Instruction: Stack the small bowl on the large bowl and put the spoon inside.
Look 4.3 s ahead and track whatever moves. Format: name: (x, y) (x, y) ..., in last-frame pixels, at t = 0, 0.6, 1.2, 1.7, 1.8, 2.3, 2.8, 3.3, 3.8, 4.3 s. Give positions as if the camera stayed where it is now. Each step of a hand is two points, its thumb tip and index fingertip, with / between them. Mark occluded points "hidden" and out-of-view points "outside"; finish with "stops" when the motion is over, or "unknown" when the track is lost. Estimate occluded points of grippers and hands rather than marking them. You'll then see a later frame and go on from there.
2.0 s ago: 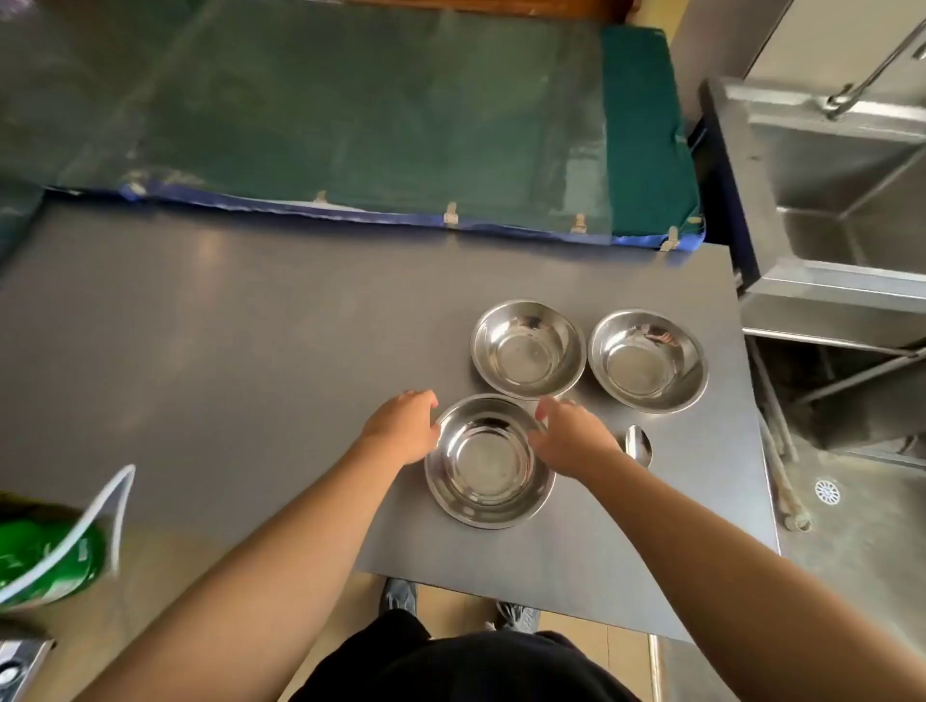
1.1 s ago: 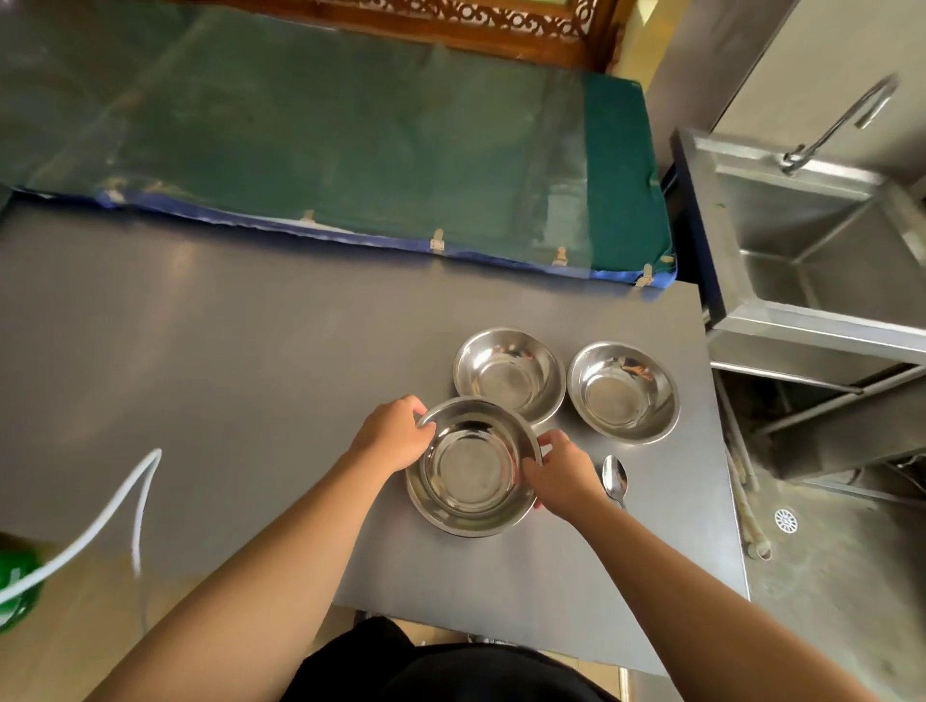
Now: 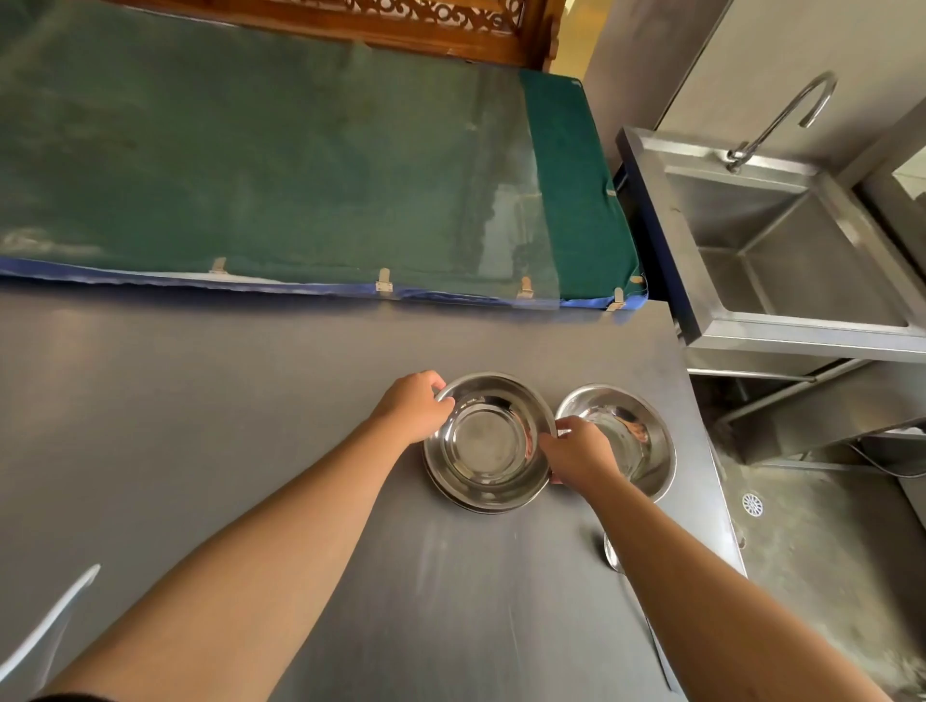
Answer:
steel bowl: (489, 440) (486, 446) (482, 459) (513, 424) (533, 419) (615, 430) (620, 438) (620, 443) (592, 455) (567, 497)
steel bowl: (488, 449) (488, 449) (482, 463) (512, 428) (532, 423) (614, 435) (619, 442) hidden hidden hidden
steel bowl: (619, 441) (619, 441) (619, 441) (619, 441) (619, 441) (619, 441) (619, 441) (619, 441) (592, 461) (567, 503)
metal spoon: (635, 596) (635, 596) (635, 596) (635, 596) (635, 596) (635, 596) (635, 596) (635, 596) (635, 596) (642, 616)
left hand: (448, 397)/(446, 396) (445, 405)/(443, 400) (438, 420)/(436, 411) (466, 384)/(463, 376) (490, 379)/(484, 370) (569, 397)/(567, 386) (560, 420)/(569, 395) (557, 428)/(569, 394) (532, 440)/(539, 407) (500, 482)/(505, 438)
right hand: (545, 438)/(554, 424) (552, 461)/(548, 443) (538, 460)/(549, 450) (571, 414)/(582, 413) (590, 413)/(599, 409) (671, 433)/(684, 424) (676, 454)/(682, 433) (683, 463)/(680, 446) (642, 573)/(649, 568) (635, 615)/(631, 609)

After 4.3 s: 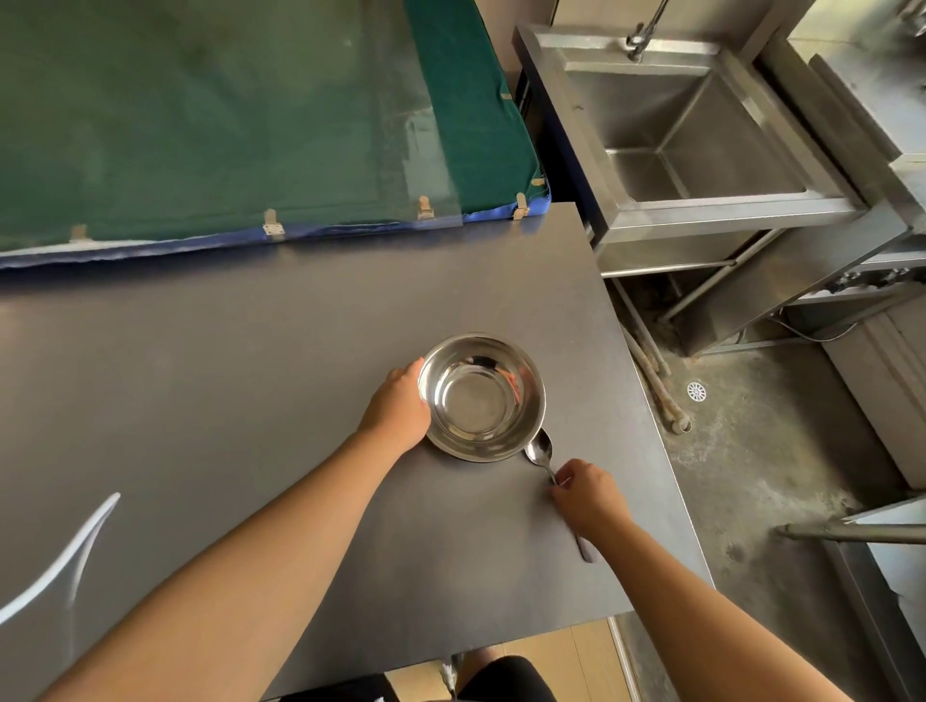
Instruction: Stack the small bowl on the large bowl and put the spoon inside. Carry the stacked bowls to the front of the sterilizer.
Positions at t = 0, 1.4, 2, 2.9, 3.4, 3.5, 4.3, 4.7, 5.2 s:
steel bowl: (480, 397) (460, 460) (460, 460) (493, 441) (682, 501) (758, 547) outside hidden hidden
metal spoon: (556, 485) (470, 479) hidden hidden hidden hidden hidden hidden hidden
left hand: (416, 397)/(418, 356) (399, 467)/(396, 419) (405, 456)/(391, 425) (415, 430)/(440, 410) (610, 435)/(645, 426) (691, 468)/(730, 462) outside unknown
right hand: (560, 490)/(557, 486) (480, 476)/(477, 474) (516, 450)/(531, 434) (567, 450)/(564, 434) (785, 575)/(771, 565) (878, 648)/(861, 636) unknown

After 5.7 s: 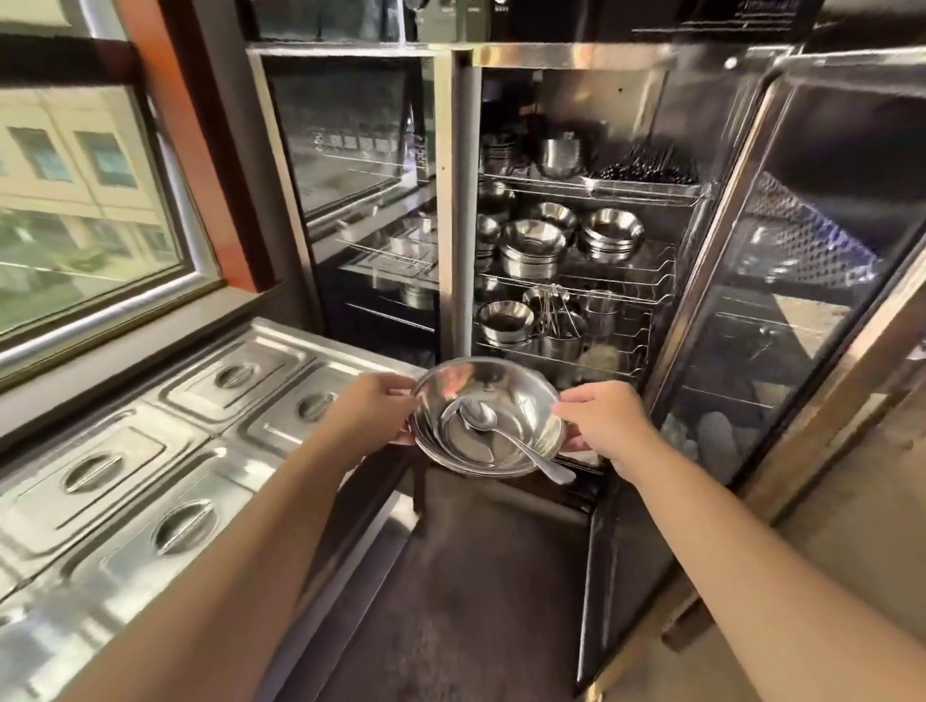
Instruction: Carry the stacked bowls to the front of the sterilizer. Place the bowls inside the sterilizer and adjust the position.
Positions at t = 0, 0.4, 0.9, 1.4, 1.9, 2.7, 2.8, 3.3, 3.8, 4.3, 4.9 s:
steel bowl: (486, 415) (536, 321) (582, 271) (615, 251) (625, 265) stops
metal spoon: (515, 440) (515, 440) (515, 440) (515, 440) (515, 440) (515, 440) (515, 440) (634, 280) (630, 276) (610, 277) (581, 317)
left hand: (423, 404)/(428, 393) (487, 313)/(488, 307) (548, 262)/(551, 263) (585, 241)/(586, 241) (604, 247)/(596, 258) (613, 255)/(605, 271) (615, 252)/(606, 268) (587, 276)/(586, 268) (553, 300)/(556, 284) stops
right hand: (553, 413)/(554, 403) (589, 327)/(587, 328) (627, 289)/(623, 282) (654, 267)/(649, 256) (654, 268)/(662, 272) (657, 277)/(664, 278) (653, 272)/(663, 271) (638, 282)/(641, 288) (637, 280)/(637, 282) (615, 280)/(614, 288) (581, 321)/(579, 323)

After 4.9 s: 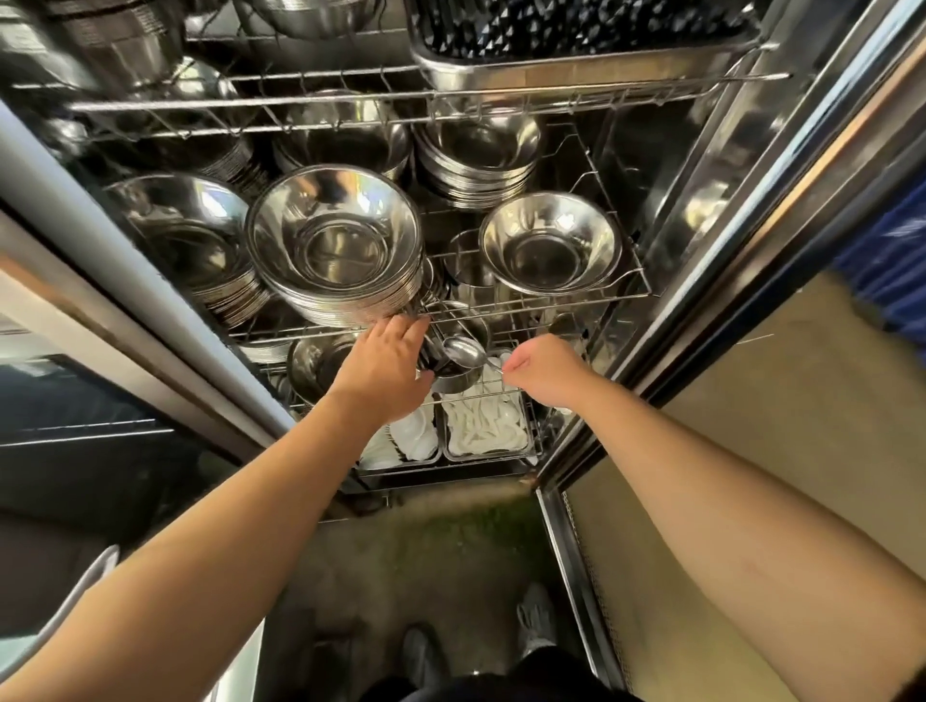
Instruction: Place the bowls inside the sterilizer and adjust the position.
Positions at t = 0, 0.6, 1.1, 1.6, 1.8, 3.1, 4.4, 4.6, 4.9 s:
steel bowl: (550, 243) (550, 243) (550, 243) (550, 243) (550, 243) (552, 239) (518, 252) (510, 253) (505, 256)
metal spoon: (499, 365) (476, 375) (466, 365) (460, 370) (459, 366) hidden hidden hidden hidden
left hand: (433, 367)/(422, 307) (434, 379)/(420, 311) (434, 374)/(423, 309) (440, 372)/(422, 310) (440, 367)/(424, 309) (556, 304)/(512, 224) (518, 310)/(454, 242) (514, 309)/(445, 246) (512, 311)/(446, 273)
right hand: (504, 378)/(500, 377) (472, 372)/(475, 378) (460, 364)/(466, 369) (462, 360)/(465, 359) (464, 356)/(468, 358) (552, 290)/(614, 220) (519, 310)/(577, 239) (513, 310)/(570, 240) (511, 310)/(559, 233)

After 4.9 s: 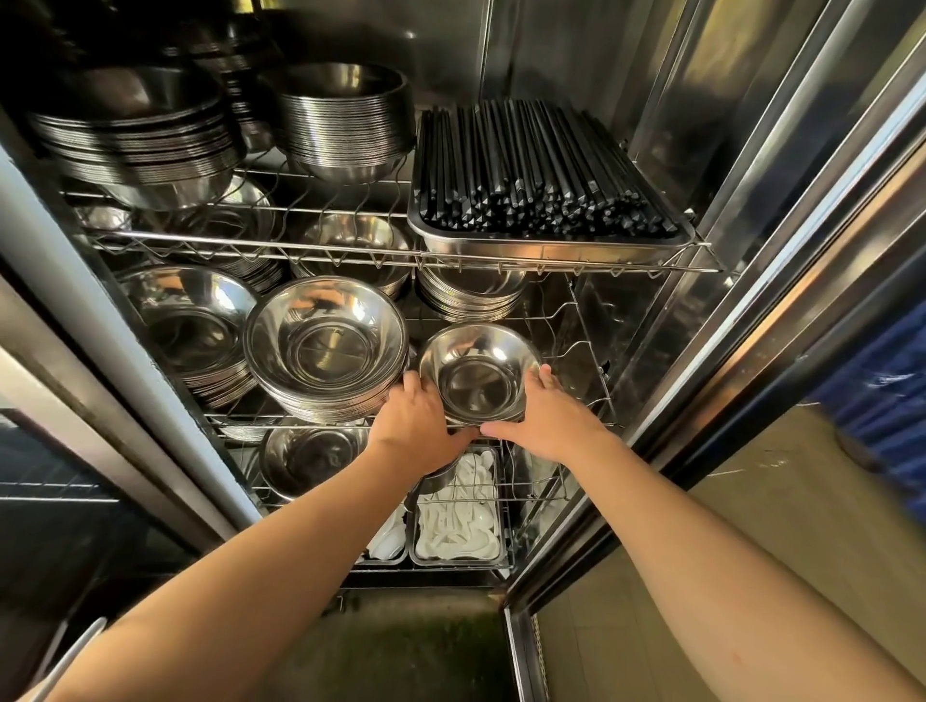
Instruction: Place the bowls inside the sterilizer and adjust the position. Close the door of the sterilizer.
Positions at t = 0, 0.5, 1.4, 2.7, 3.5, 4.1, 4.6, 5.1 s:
glass sterilizer door with metal handle: (825, 499) (825, 499) (825, 499) hidden hidden (311, 666) (339, 458) (366, 380)
left hand: (479, 427)/(423, 382) (481, 416)/(461, 363) unknown
right hand: (478, 427)/(531, 359) (511, 420)/(535, 374) unknown

